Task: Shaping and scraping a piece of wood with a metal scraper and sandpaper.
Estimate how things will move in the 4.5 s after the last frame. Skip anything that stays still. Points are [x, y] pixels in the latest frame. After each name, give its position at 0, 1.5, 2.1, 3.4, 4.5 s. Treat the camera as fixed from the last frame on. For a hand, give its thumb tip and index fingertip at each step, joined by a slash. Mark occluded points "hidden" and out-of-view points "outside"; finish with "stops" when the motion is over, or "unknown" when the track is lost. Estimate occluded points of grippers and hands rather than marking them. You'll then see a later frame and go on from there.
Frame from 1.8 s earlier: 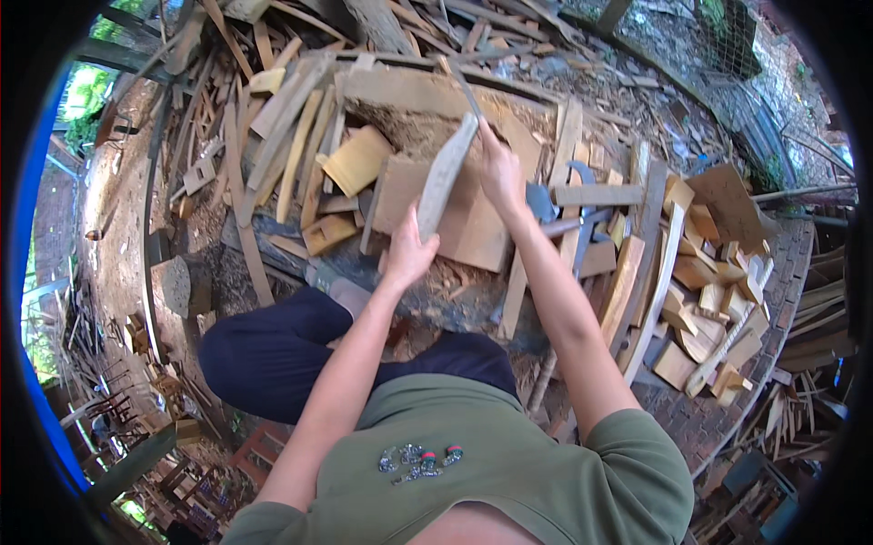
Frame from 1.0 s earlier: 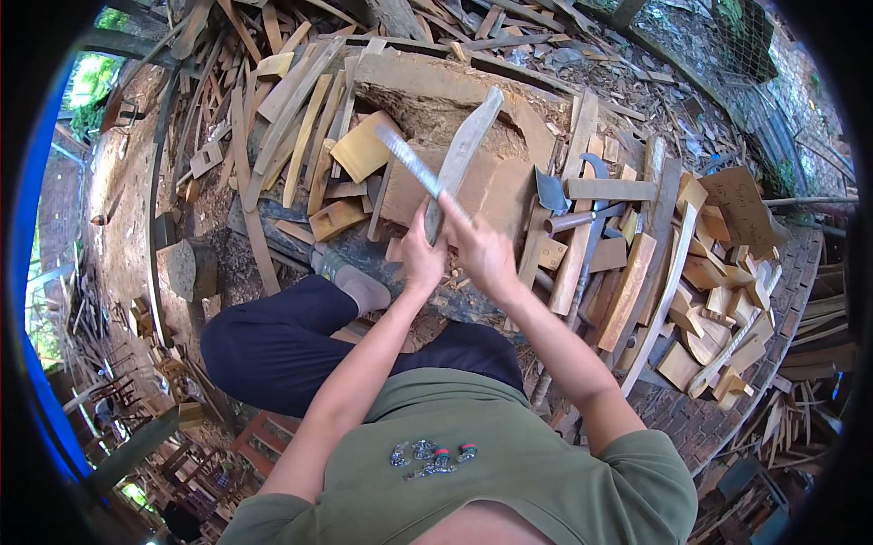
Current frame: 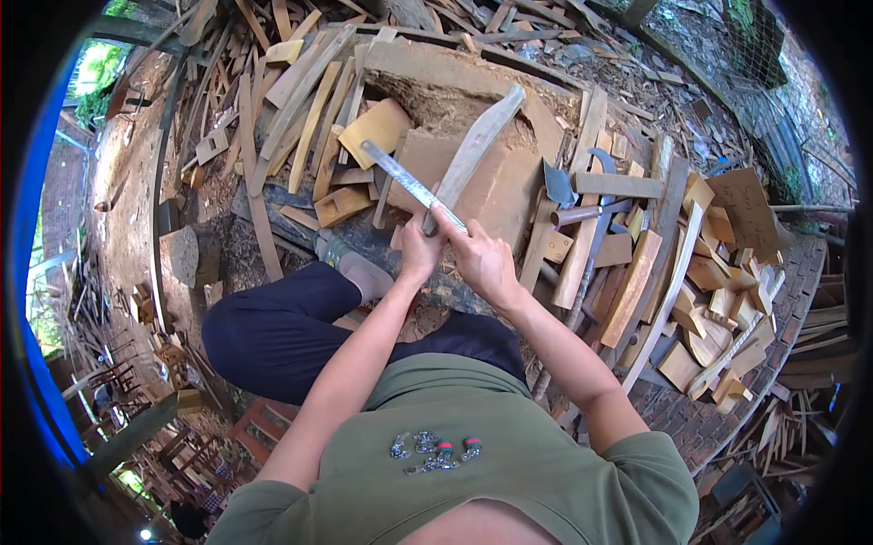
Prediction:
long flat metal scraper: [408, 183] [473, 93] [433, 127] [431, 135] [573, 100]
left hand: [454, 222]/[435, 195] [452, 208]/[438, 177] stops
right hand: [463, 230]/[441, 198] [500, 170]/[487, 135] [486, 182]/[463, 152] [492, 176]/[469, 143] [568, 107]/[572, 93]

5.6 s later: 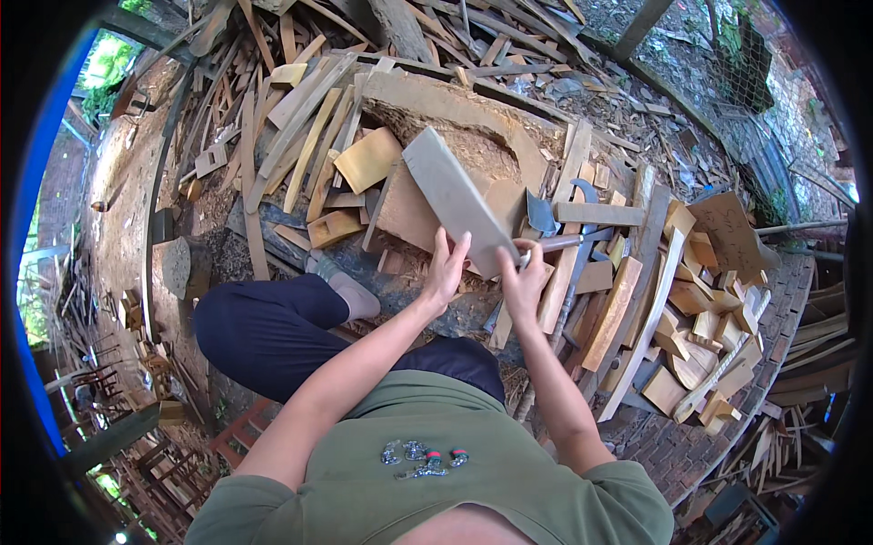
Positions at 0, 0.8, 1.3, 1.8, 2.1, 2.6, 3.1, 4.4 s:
curved gray wooden slat: [458, 203] [454, 176] [452, 191] [451, 182] stops
long flat metal scraper: [525, 258] [456, 200] [496, 198] [453, 132] [409, 197] [426, 157] [414, 152] [419, 167]
left hand: [467, 239]/[451, 226] [440, 221]/[441, 214] [445, 260]/[424, 224] [441, 250]/[422, 215] [444, 250]/[422, 220] [442, 251]/[424, 216] [443, 250]/[425, 216] [127, 458]/[124, 197]
right hand: [500, 250]/[512, 245] [444, 259]/[466, 231] [480, 234]/[484, 221] [495, 191]/[481, 161] [470, 233]/[440, 204] [479, 211]/[453, 183] [465, 194]/[442, 168] [459, 222]/[455, 194]

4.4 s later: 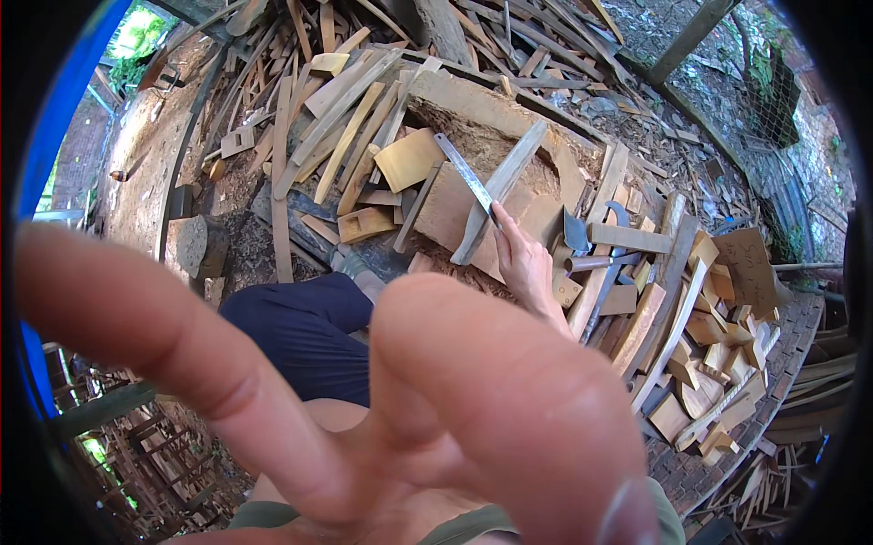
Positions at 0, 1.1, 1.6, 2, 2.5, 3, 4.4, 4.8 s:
long flat metal scraper: [465, 173] [470, 174] [472, 174] [463, 178] [483, 177] [503, 143] [507, 104] [514, 102]
left hand: [166, 499]/[179, 156] [216, 409]/[356, 79] [222, 380]/[406, 60] [616, 339]/[650, 270] [646, 371]/[662, 333] [467, 258]/[437, 215] [481, 249]/[465, 213] [479, 252]/[464, 213]
right hand: [500, 234]/[498, 205] [504, 235]/[501, 206] [506, 236]/[503, 207] [506, 238]/[505, 206] [516, 243]/[515, 212] [531, 207]/[526, 179] [532, 171]/[524, 138] [537, 168]/[527, 134]

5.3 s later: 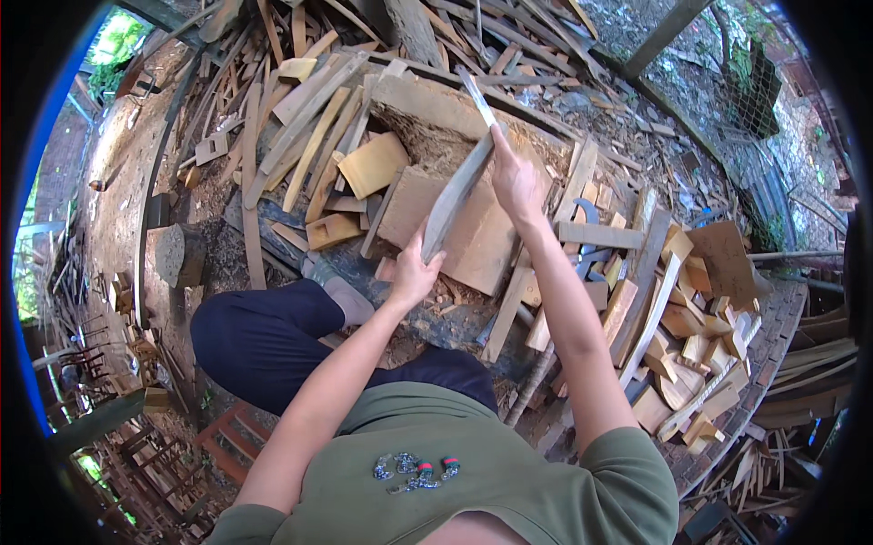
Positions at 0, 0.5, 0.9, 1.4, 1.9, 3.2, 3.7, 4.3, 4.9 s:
long flat metal scraper: [479, 101] [516, 106] [522, 102] [467, 131] [480, 112] [487, 91] [476, 99] [473, 126] [478, 98]
right hand: [502, 164]/[493, 130] [522, 145]/[522, 119] [530, 148]/[530, 123] [514, 165]/[509, 137] [503, 183]/[494, 151] [506, 157]/[502, 127] [496, 160]/[489, 129] [501, 178]/[489, 150] [506, 162]/[497, 131]

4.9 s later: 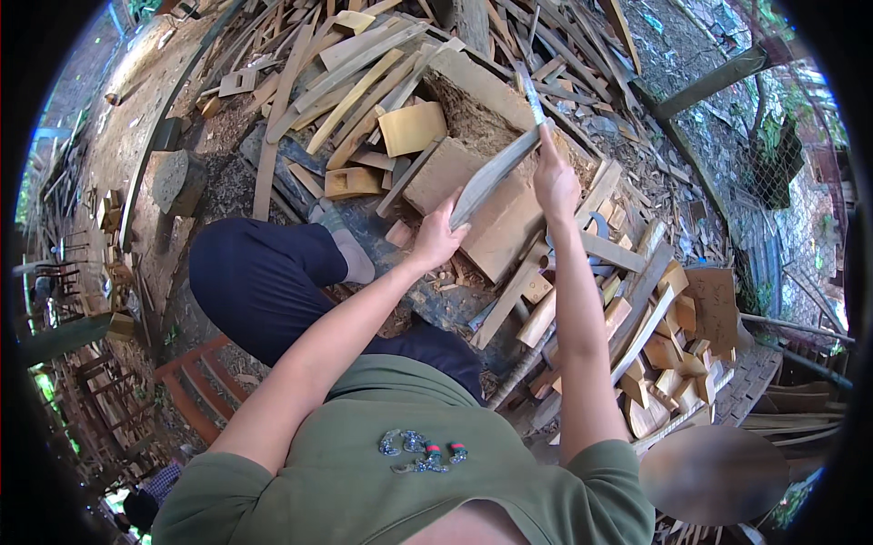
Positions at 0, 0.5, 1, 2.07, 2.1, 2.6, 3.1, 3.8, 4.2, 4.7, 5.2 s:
curved gray wooden slat: [494, 172] [494, 173] [497, 173] [494, 185] [494, 188] [494, 190] [495, 191] [497, 184] [499, 185] [493, 190] [500, 190]
long flat metal scraper: [531, 95] [536, 89] [561, 110] [553, 135] [546, 145] [522, 155] [528, 149] [575, 154] [579, 158] [575, 136] [536, 147]
left hand: [467, 228]/[460, 188] [465, 229]/[458, 188] [467, 231]/[458, 190] [457, 234]/[444, 175] [457, 236]/[444, 178] unknown
right hand: [541, 160]/[539, 130] [541, 151]/[542, 124] [559, 148]/[563, 123] [543, 187]/[552, 165] [533, 195]/[543, 172] [514, 213]/[525, 185] [528, 204]/[535, 177] [558, 195]/[570, 174] [566, 198]/[577, 177] [560, 186]/[571, 166] [543, 202]/[548, 176]

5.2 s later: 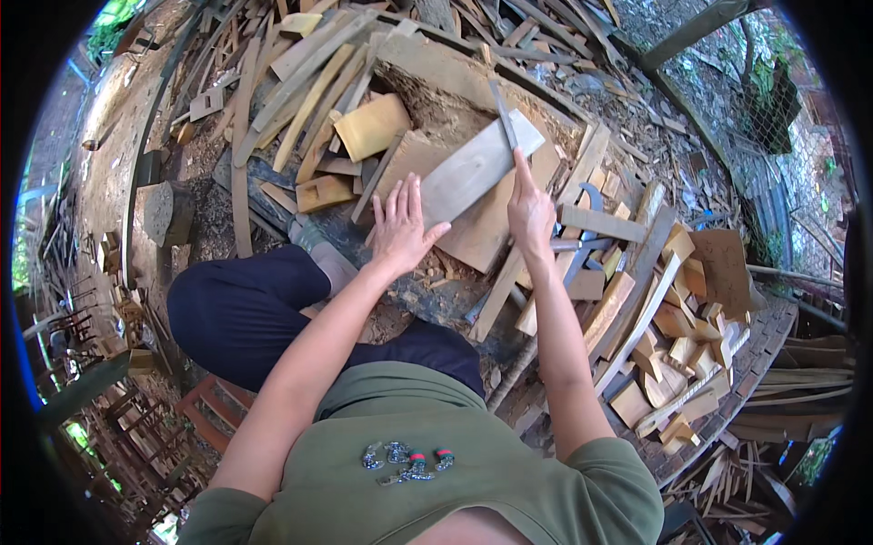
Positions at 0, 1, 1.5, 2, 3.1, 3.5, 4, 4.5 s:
long flat metal scraper: [505, 117] [502, 108] [522, 89] [481, 114] [471, 132] [457, 138] [497, 121] [553, 120]
right hand: [521, 175]/[523, 146] [514, 167]/[516, 138] [527, 148]/[525, 120] [510, 172]/[504, 141] [498, 192]/[497, 160] [489, 200]/[485, 166] [509, 186]/[510, 155] [550, 163]/[559, 139]

